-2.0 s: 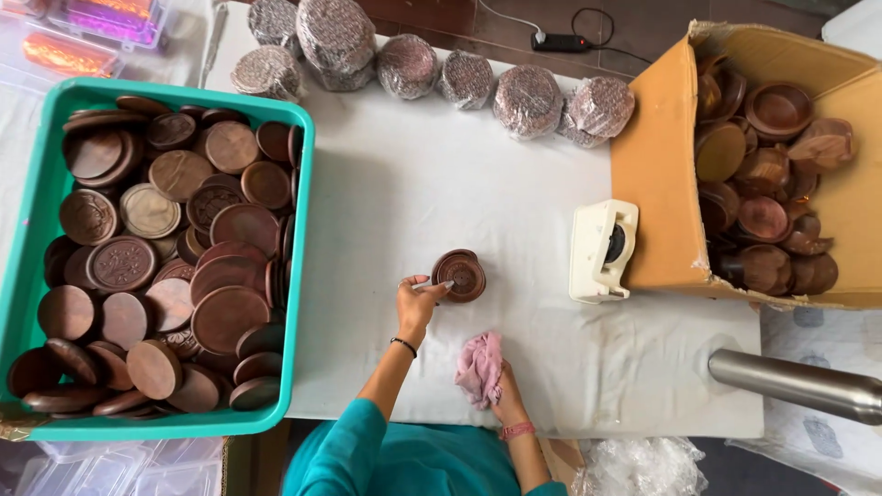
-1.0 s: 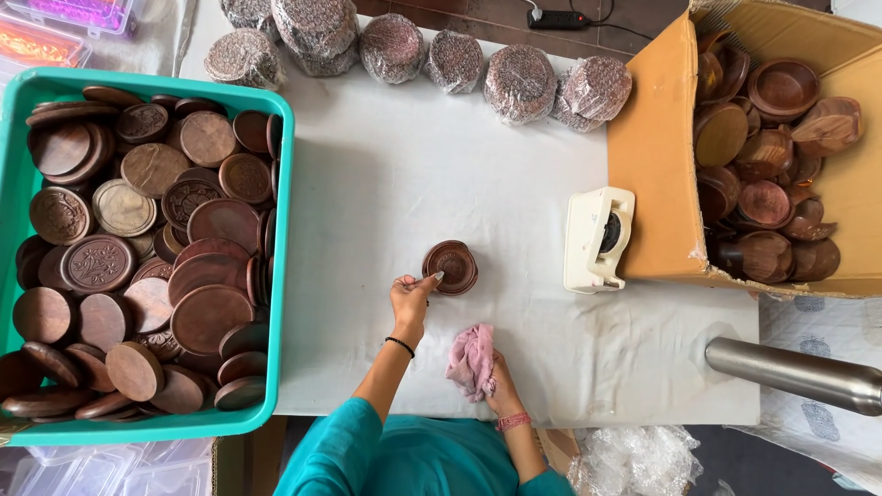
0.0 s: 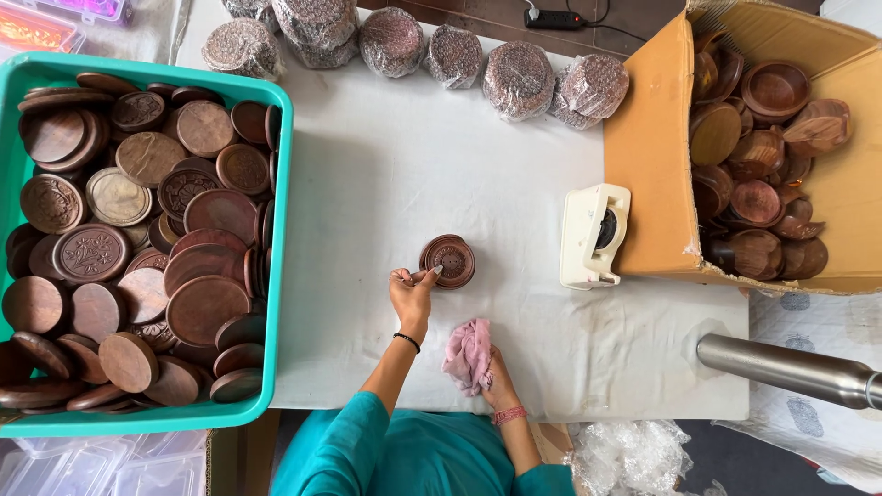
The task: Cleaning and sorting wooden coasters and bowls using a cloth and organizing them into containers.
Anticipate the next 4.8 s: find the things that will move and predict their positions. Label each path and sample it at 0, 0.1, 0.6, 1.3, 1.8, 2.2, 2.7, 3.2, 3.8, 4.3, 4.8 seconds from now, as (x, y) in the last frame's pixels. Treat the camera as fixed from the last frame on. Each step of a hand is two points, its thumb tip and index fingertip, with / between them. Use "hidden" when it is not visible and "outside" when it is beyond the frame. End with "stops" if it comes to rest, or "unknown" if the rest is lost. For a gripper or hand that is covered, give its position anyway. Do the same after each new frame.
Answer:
dark ringed wooden coaster: (446, 262) (447, 262) (334, 273) stops
left hand: (433, 269)/(409, 276) (434, 269)/(409, 276) (334, 287)/(325, 293) (139, 230)/(112, 223) (148, 226)/(126, 222) (88, 235)/(94, 242) (96, 224)/(98, 220) (130, 176)/(105, 163) (151, 203)/(118, 179) (108, 224)/(89, 219) (160, 162)/(91, 171)

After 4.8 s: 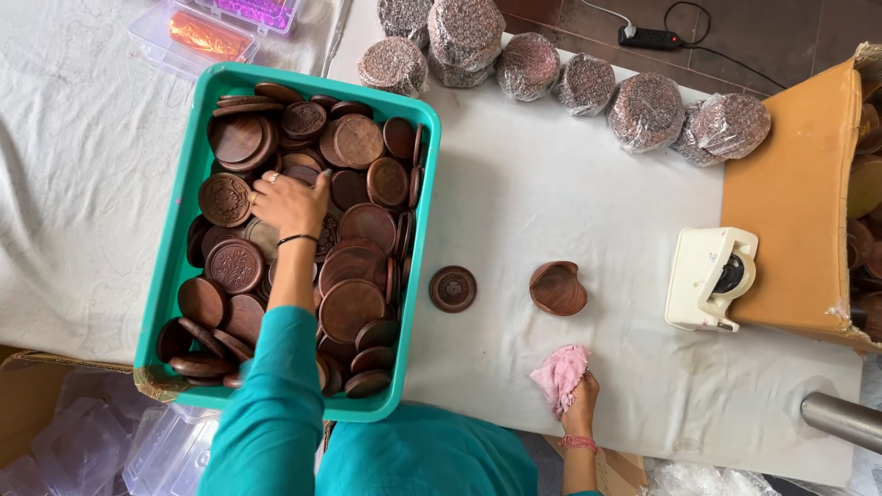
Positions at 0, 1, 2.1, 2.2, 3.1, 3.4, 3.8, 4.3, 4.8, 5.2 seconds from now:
large rimmed wooden coaster: (351, 310) (351, 310) (351, 310) (351, 310) (351, 310) (351, 310) (351, 310) (338, 317) (323, 374) (323, 374)
left hand: (323, 174)/(265, 177) (261, 233)/(240, 199) (194, 244)/(190, 236) (213, 225)/(196, 215) (172, 263)/(182, 267) (221, 284)/(216, 274) (292, 321)/(273, 327) (390, 283)/(375, 276) (411, 253)/(397, 248) (397, 291)/(374, 273)

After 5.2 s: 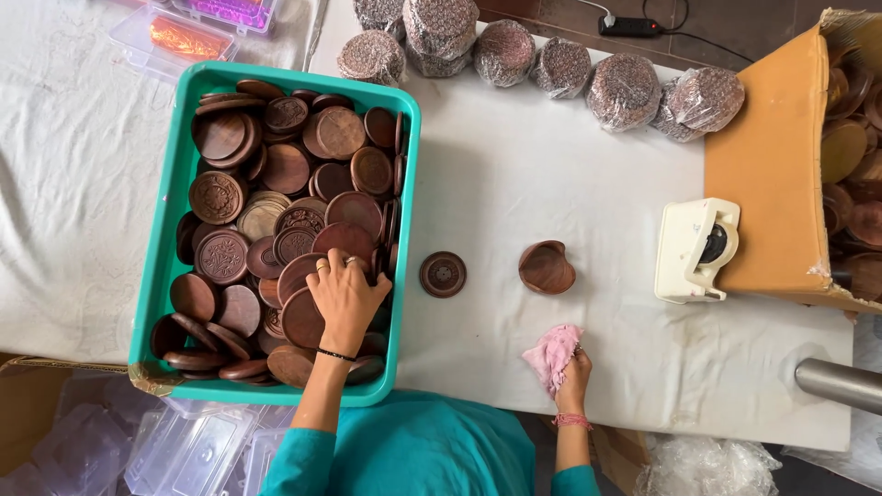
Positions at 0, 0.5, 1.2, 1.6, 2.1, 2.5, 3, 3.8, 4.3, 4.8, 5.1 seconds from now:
plain tan wooden coaster: (289, 365) hidden hidden hidden hidden (302, 360) (299, 354) (330, 270) stops
left hand: (381, 275)/(358, 258) (326, 274)/(316, 271) (351, 308)/(340, 293) (355, 321)/(347, 311) (317, 325)/(297, 313) (311, 348)/(286, 337) (327, 367)/(265, 346) (231, 329)/(166, 339) (228, 347)/(191, 342) (188, 245)/(176, 244) (228, 240)/(200, 246)

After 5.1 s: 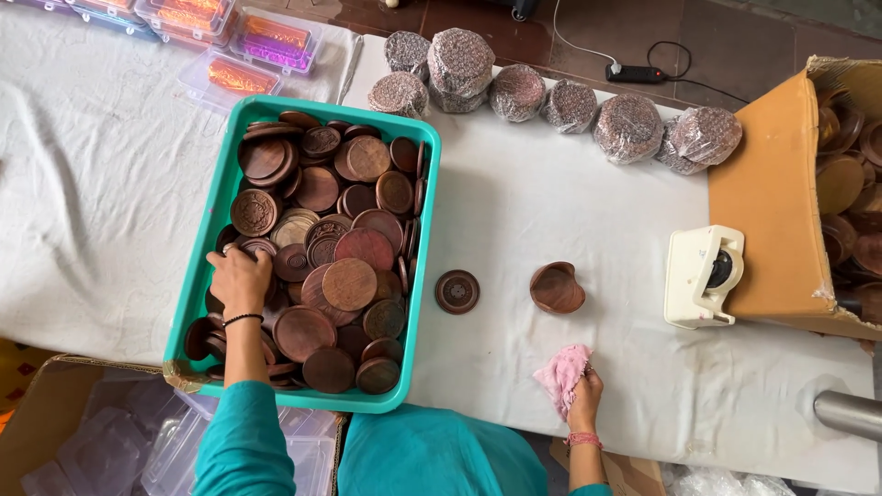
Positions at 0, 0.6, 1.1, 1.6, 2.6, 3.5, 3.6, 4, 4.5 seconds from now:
pink cloth: (561, 376) (564, 376) (564, 374) (562, 375) (561, 375) (496, 422) (486, 431) (465, 433) (510, 416)
reddish carved wooden coaster: hidden hidden hidden hidden hidden (445, 384) (438, 368) (441, 375) (497, 364)
pale wooden coaster: (292, 231) (292, 231) (292, 231) (292, 231) (294, 244) (477, 377) (459, 385) (453, 376) (501, 340)
left hand: (263, 252)/(238, 257) (247, 273)/(229, 263) (238, 258)/(220, 242) (259, 252)/(246, 244) (283, 248)/(281, 248) (438, 335)/(455, 340) (436, 334)/(454, 339) (432, 327)/(446, 346) (485, 370)/(486, 344)
right hand: (578, 367)/(570, 356) (579, 367)/(572, 356) (580, 365)/(572, 357) (578, 366)/(570, 354) (577, 366)/(579, 357) (499, 401)/(500, 382) (481, 411)/(476, 393) (460, 411)/(465, 388) (528, 380)/(520, 373)

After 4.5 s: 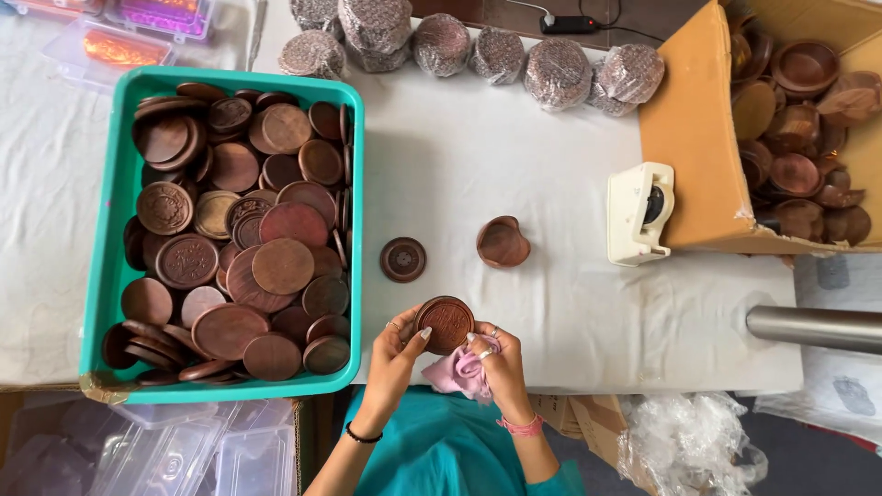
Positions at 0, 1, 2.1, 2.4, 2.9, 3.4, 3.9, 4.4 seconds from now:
pink cloth: (458, 373) (537, 276) (486, 359) (502, 348) (516, 349) (524, 366) stops
reddish carved wooden coaster: (444, 325) (408, 328) (457, 322) (450, 295) stops
pale wooden coaster: (443, 301) (510, 247) hidden hidden hidden hidden hidden hidden
light tan wooden coaster: (216, 215) (216, 215) (216, 215) (216, 215) (216, 215) (216, 215) (220, 208) (206, 233)
left hand: (426, 331)/(426, 306) (391, 330)/(400, 320) (437, 320)/(442, 309) (438, 293)/(434, 284) (435, 292)/(426, 274) (199, 219)/(192, 206) (209, 232)/(196, 198) (184, 260)/(181, 260)
right hand: (472, 336)/(464, 331) (534, 244)/(532, 248) (482, 318)/(476, 321) (488, 325)/(499, 307) (505, 321)/(513, 313) (513, 330)/(510, 338) stops

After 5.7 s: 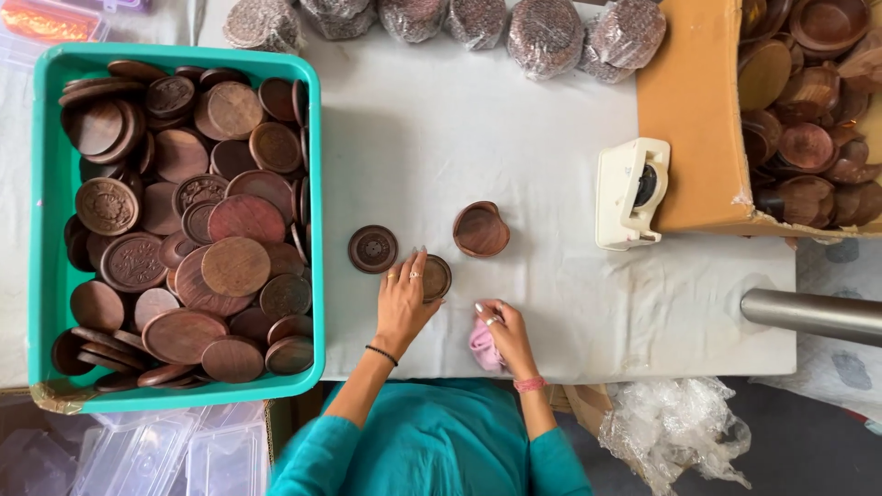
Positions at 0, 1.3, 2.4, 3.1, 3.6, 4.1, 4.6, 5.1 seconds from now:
pink cloth: (484, 344) (512, 245) (480, 328) (481, 322) (482, 320) (460, 312) (459, 309) (479, 311)
light tan wooden coaster: (429, 278) (477, 225) (426, 274) (426, 274) (426, 274) hidden hidden hidden
brown flower-carved coaster: (106, 205) (106, 205) (106, 205) (98, 194) (254, 233) (437, 269) (436, 275) (423, 274)
left hand: (440, 303)/(422, 251) (403, 338)/(371, 301) (266, 223)/(257, 201) (111, 197)/(85, 191) (258, 253)/(257, 215) (432, 304)/(426, 249) (435, 299)/(411, 252) (242, 171)/(220, 151)
right hand: (480, 310)/(478, 314) (499, 217)/(499, 220) (468, 291)/(468, 305) (475, 280)/(465, 298) (477, 285)/(466, 297) (459, 282)/(457, 280) (451, 284)/(458, 272) (481, 278)/(472, 282)

